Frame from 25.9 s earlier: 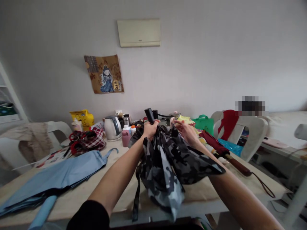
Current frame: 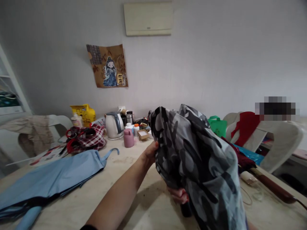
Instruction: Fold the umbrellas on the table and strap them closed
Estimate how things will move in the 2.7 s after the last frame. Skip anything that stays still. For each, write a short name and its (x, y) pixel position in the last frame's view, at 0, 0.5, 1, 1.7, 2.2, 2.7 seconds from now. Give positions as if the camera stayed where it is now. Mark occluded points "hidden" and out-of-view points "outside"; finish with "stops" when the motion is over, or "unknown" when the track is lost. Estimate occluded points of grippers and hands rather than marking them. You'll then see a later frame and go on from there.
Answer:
grey camouflage umbrella: hidden (171, 137) (159, 134) (159, 138) (158, 138) (152, 129)

